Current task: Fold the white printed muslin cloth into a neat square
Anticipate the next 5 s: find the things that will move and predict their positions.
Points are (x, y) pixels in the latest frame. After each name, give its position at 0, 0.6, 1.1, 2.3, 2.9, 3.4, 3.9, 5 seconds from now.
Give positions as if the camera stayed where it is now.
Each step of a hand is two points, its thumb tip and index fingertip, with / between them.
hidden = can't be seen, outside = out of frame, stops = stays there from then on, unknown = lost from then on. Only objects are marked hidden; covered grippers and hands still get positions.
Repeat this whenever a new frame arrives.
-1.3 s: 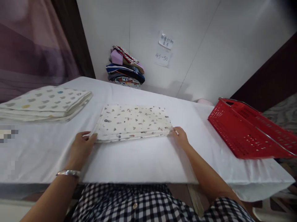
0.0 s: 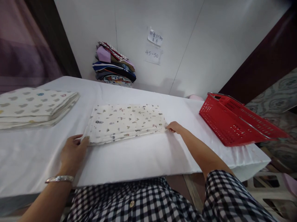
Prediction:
white muslin cloth with small prints: (128, 121) (128, 122) (133, 124) (134, 121) stops
left hand: (88, 137)/(81, 137) (88, 138)/(81, 137) (95, 142)/(88, 139) (136, 149)/(137, 137) (126, 143)/(124, 133) (120, 129)/(117, 122) (124, 124)/(122, 118) (124, 117)/(120, 112)
right hand: (166, 128)/(169, 129) (166, 127)/(169, 127) (172, 131)/(172, 127) (141, 147)/(139, 136) (165, 137)/(163, 130) (150, 129)/(149, 124) (131, 114)/(133, 109) (149, 112)/(151, 109)

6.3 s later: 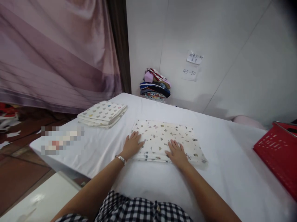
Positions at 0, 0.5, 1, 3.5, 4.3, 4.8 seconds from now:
white muslin cloth with small prints: (165, 141) (165, 141) (166, 142) (159, 140) stops
left hand: (143, 141)/(142, 136) (130, 139)/(130, 142) (136, 136)/(138, 141) (138, 124)/(134, 120) (137, 126)/(130, 124) (135, 141)/(133, 142)
right hand: (166, 151)/(168, 143) (167, 153)/(167, 146) (138, 140)/(140, 134) (171, 131)/(173, 127) (185, 142)/(188, 136) (181, 154)/(182, 147)

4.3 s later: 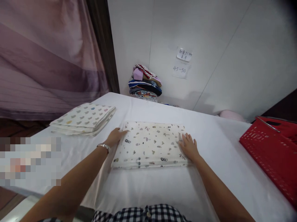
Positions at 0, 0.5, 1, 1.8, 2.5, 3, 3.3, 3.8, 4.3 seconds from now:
left hand: (128, 131)/(119, 129) (126, 148)/(124, 150) (126, 149)/(122, 149) (122, 153)/(117, 148) (140, 165)/(142, 162) (146, 168)/(147, 161) (151, 167)/(154, 163) (150, 166)/(153, 163) (124, 155)/(124, 151)
right hand: (180, 142)/(182, 136) (177, 156)/(177, 148) (160, 168)/(160, 153) (155, 168)/(152, 159) (161, 164)/(158, 160) (161, 165)/(157, 161) (173, 164)/(169, 160) (198, 164)/(194, 158) (186, 160)/(182, 153)

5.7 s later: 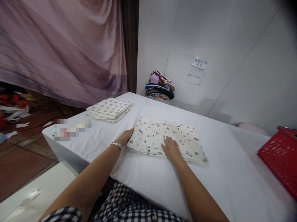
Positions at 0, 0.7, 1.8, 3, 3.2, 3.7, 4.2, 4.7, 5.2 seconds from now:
white muslin cloth with small prints: (166, 138) (167, 137) (162, 138) (161, 138) (161, 138) (168, 137) (173, 136) stops
left hand: (136, 128)/(136, 133) (139, 126)/(137, 133) (136, 133)/(133, 135) (135, 134)/(132, 137) (135, 133)/(133, 137) (140, 130)/(138, 133) (145, 129)/(141, 130) (157, 139)/(156, 137) (163, 149)/(164, 146)
right hand: (163, 145)/(163, 140) (163, 145)/(163, 140) (171, 142)/(173, 136) (193, 136)/(197, 133) (192, 139)/(195, 137) (198, 139)/(199, 138) (207, 153)/(210, 150) (196, 158)/(193, 155) (189, 159)/(185, 154)

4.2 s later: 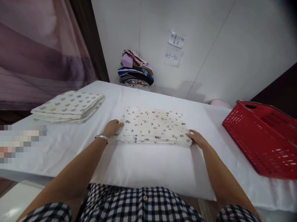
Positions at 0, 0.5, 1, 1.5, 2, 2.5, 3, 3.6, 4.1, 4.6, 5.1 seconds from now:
left hand: (123, 123)/(120, 125) (137, 132)/(136, 130) (144, 140)/(145, 137) (145, 140)/(145, 139) (147, 141)/(147, 138) (153, 140)/(152, 141) (153, 141)/(153, 140) (153, 140)/(152, 140) (152, 140)/(152, 141) (153, 140)/(153, 141) (151, 142)/(152, 143)
right hand: (186, 134)/(188, 130) (176, 141)/(173, 139) (170, 143)/(167, 139) (169, 142)/(166, 141) (168, 142)/(166, 140) (167, 141)/(164, 142) (190, 143)/(187, 140) (188, 142)/(189, 147) (185, 144)/(188, 145) (186, 141)/(190, 141) (181, 142)/(180, 137)

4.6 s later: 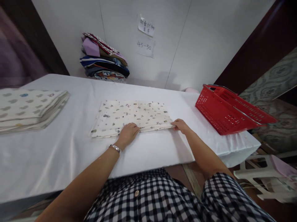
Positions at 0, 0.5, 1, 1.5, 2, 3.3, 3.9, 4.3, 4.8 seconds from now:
left hand: (139, 130)/(139, 131) (138, 132)/(139, 132) (113, 134)/(114, 134) (89, 140)/(96, 134) (97, 130)/(93, 128) (99, 125)/(96, 129) (97, 124)/(95, 130) stops
right hand: (170, 124)/(173, 124) (166, 126)/(164, 122) (150, 136)/(147, 128) (139, 137)/(135, 129) (131, 137)/(129, 128) (129, 136)/(128, 128) (130, 136)/(128, 129) (137, 133)/(136, 129) (161, 122)/(161, 121)

